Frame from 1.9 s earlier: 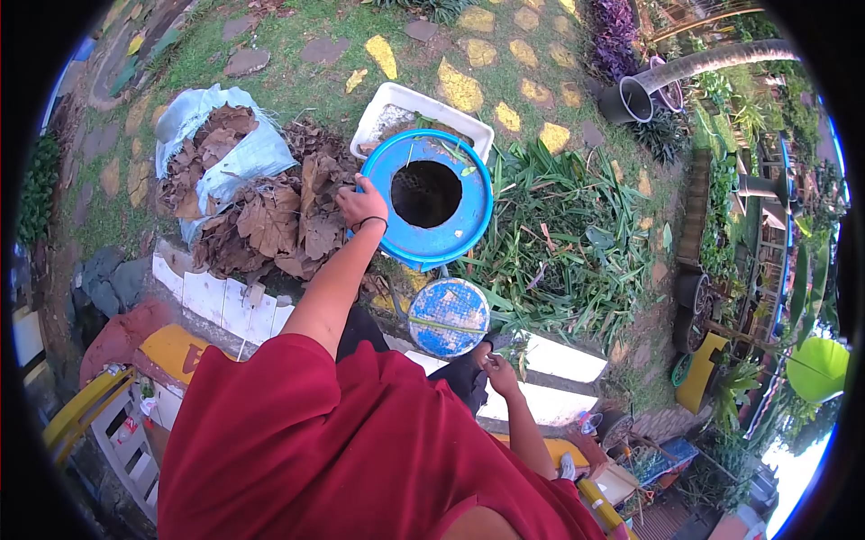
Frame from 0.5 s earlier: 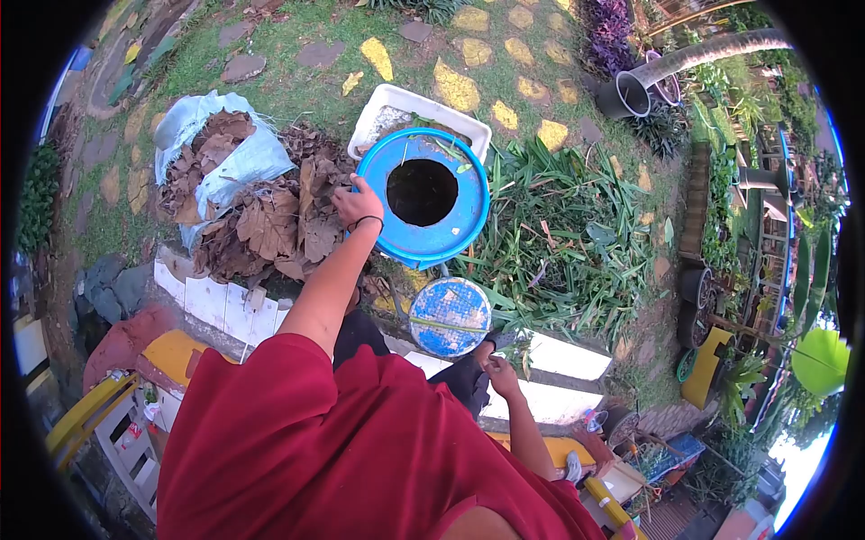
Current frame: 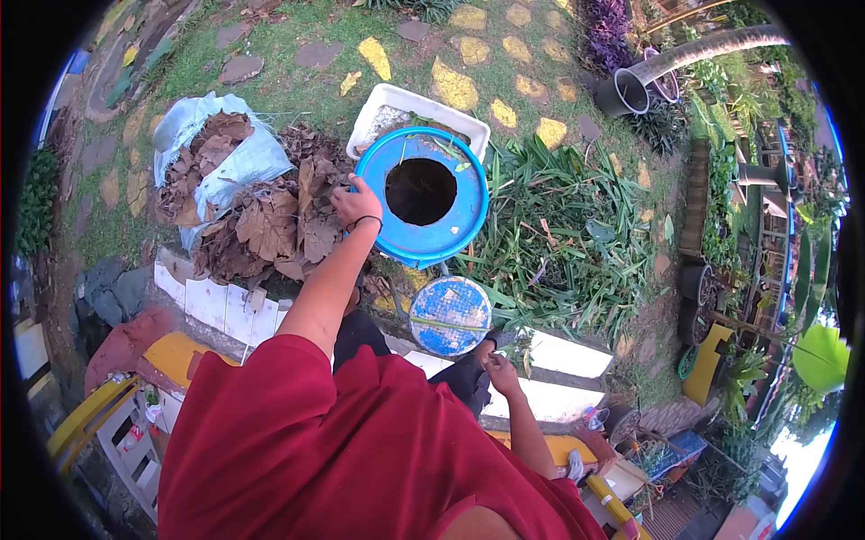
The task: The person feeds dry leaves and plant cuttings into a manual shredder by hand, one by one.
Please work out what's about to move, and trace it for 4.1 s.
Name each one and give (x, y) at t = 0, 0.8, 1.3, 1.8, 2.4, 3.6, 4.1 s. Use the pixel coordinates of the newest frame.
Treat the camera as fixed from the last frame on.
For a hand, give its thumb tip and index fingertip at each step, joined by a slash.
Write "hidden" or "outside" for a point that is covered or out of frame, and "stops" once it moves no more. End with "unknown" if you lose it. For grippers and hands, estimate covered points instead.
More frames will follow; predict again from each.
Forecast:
left hand: (351, 174)/(344, 192) (354, 173)/(347, 190) (352, 171)/(340, 192) (345, 172)/(332, 197) (352, 175)/(349, 188) (357, 184)/(340, 178) (364, 186)/(357, 181)
right hand: (484, 360)/(491, 357) (481, 367)/(493, 357) (489, 377)/(499, 369) (528, 346)/(534, 339) (483, 194)/(494, 189) (479, 194)/(478, 200) (479, 197)/(482, 195)

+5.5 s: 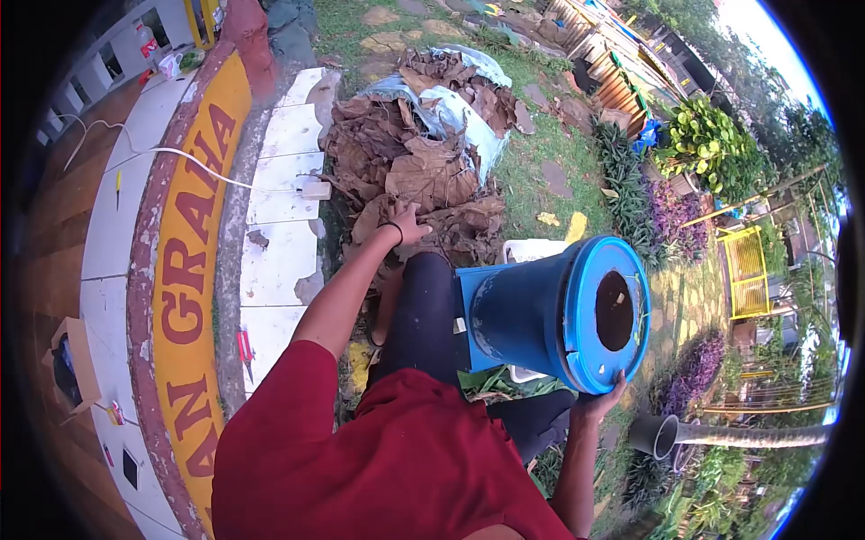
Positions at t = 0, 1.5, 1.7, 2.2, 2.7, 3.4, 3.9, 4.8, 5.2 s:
large dry brown leaf: (439, 216) (621, 147) (693, 237) (691, 306) (671, 305) (608, 329) (602, 308) (602, 308) hidden
left hand: (429, 233)/(414, 202) (571, 107)/(578, 97) (694, 156)/(714, 167) (772, 305)/(773, 307) (740, 314)/(743, 321) (619, 318)/(622, 315) (636, 281)/(641, 272) (598, 287)/(604, 259) (570, 270)/(576, 260)
right hand: (625, 374)/(617, 359) (716, 351)/(743, 331) (792, 329)/(809, 281) (713, 314)/(725, 283) (707, 318)/(715, 303) (637, 337)/(654, 310) (656, 338)/(659, 327) (636, 306)/(648, 286) (647, 328)/(638, 304)

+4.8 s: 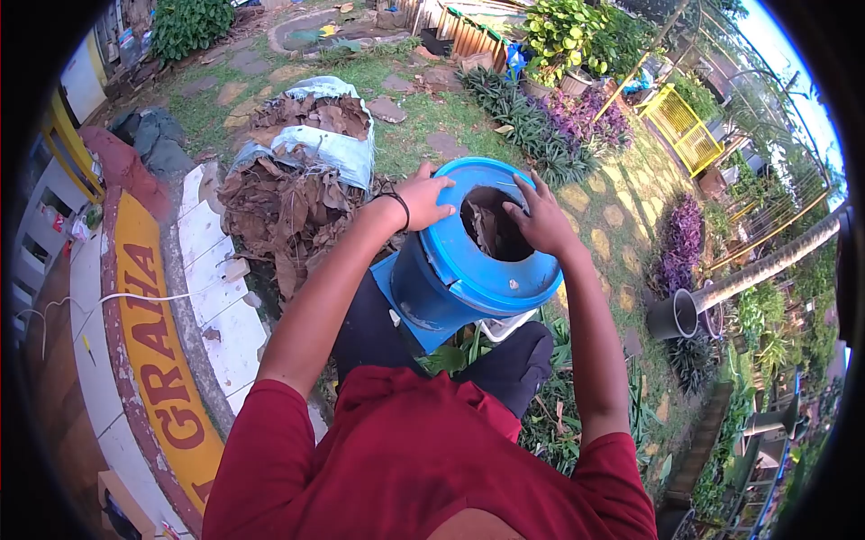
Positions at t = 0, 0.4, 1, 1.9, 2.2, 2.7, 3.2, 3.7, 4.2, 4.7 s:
dry brown leaf with long stalk: hidden hidden (288, 204) (313, 237) (234, 284) (133, 275) (81, 238) (65, 204) (120, 260) (249, 193)
left hand: (450, 211)/(449, 183) (396, 212)/(404, 201) (298, 230)/(274, 220) (312, 240)/(310, 230) (235, 270)/(234, 263) (128, 271)/(128, 268) (76, 221)/(84, 202) (53, 185)/(65, 153) (114, 245)/(112, 228) (256, 150)/(262, 147)
right hand: (506, 205)/(513, 180) (501, 216)/(490, 200) (603, 323)/(600, 315) (567, 322)/(561, 319) (609, 280)/(605, 276) (615, 189)/(606, 180) (456, 142)/(451, 113) (172, 277)/(177, 193) (170, 208)/(172, 208) (341, 61)/(345, 43)

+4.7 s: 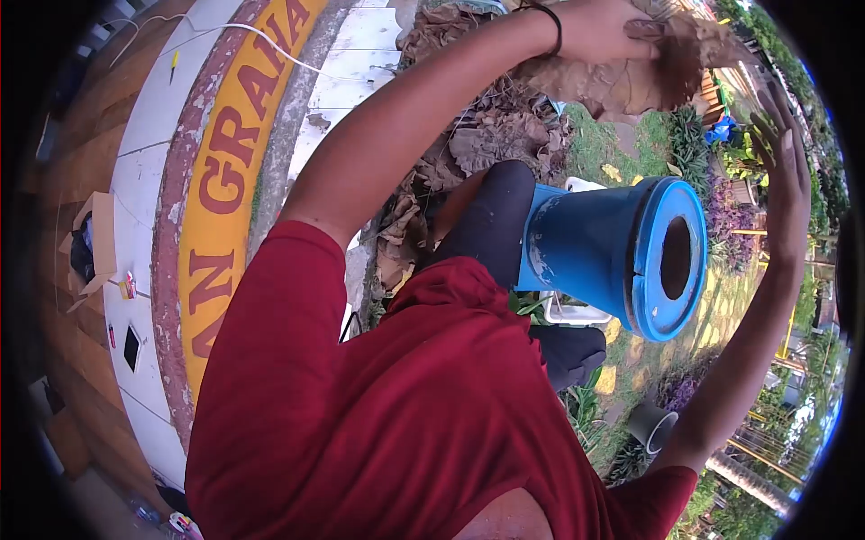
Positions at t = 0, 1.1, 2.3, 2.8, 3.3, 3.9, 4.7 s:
dry brown leaf with long stalk: (642, 70) (685, 254) (682, 262) (672, 259) (669, 258) (665, 250) (682, 264)
left hand: (665, 49)/(658, 48) (675, 193)/(674, 162) (664, 224)/(670, 215) (665, 229)/(669, 217) stops
right hand: (793, 127)/(775, 92) (719, 265)/(724, 247) (699, 248)/(703, 248) (669, 255)/(671, 248) (662, 245)/(658, 243) (649, 257)/(645, 248) (703, 254)/(698, 249)

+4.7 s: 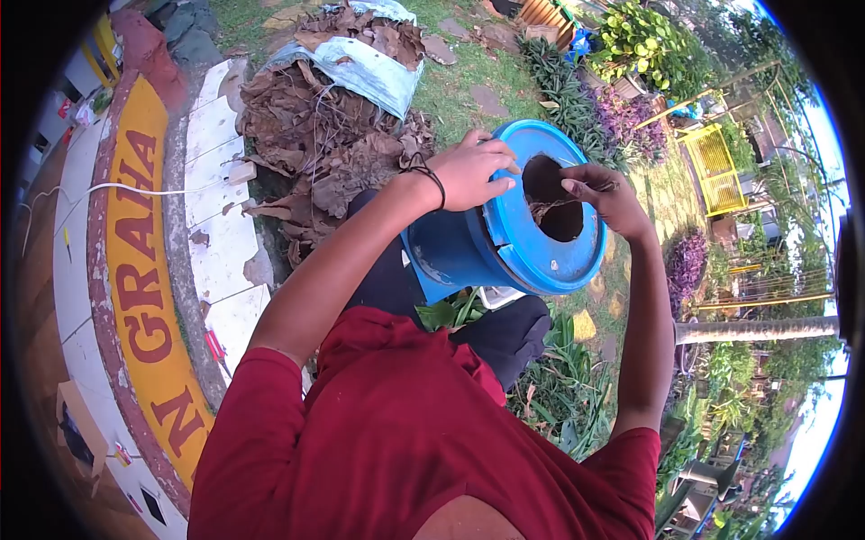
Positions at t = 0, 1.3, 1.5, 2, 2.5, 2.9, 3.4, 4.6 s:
left hand: (512, 186)/(515, 171) (510, 186)/(515, 171) (512, 185)/(515, 170) (511, 186)/(514, 170) (512, 187)/(519, 170) (512, 185)/(521, 172) (479, 143)/(494, 139) (325, 283)/(298, 271)
right hand: (569, 182)/(566, 178) (566, 165)/(562, 176) (580, 160)/(575, 167) (532, 201)/(535, 205) (517, 200)/(515, 193) (516, 212)/(519, 204) (591, 159)/(580, 147) (490, 331)/(474, 347)

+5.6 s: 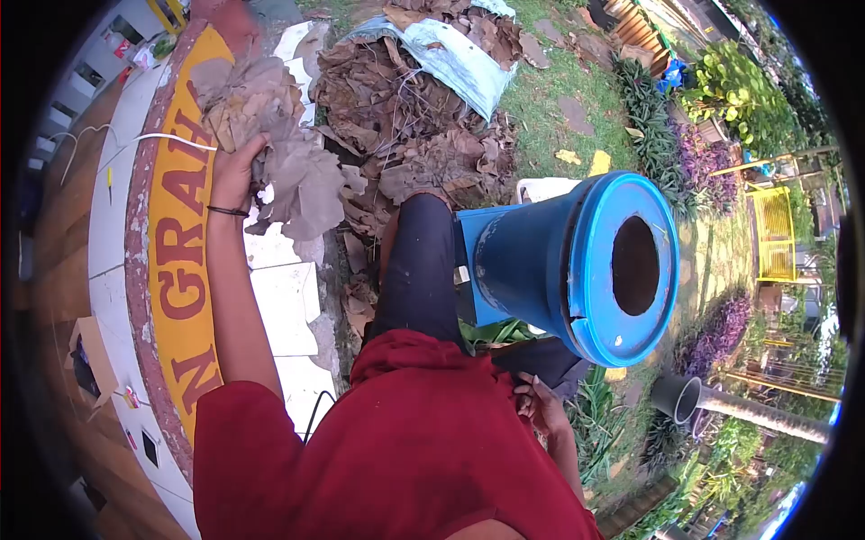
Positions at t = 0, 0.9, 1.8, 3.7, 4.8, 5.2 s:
bunch of dry brown leaves: (277, 142) (739, 248) (693, 285) hidden hidden hidden
left hand: (267, 138)/(266, 129) (735, 260)/(739, 238) (652, 270)/(665, 249) (359, 386)/(353, 368) (375, 371)/(362, 351) (420, 323)/(414, 294)
right hand: (539, 378)/(521, 375) (635, 421)/(653, 399) (675, 340)/(682, 310) (627, 349)/(586, 258) (453, 445)/(437, 408) (519, 437)/(537, 416)

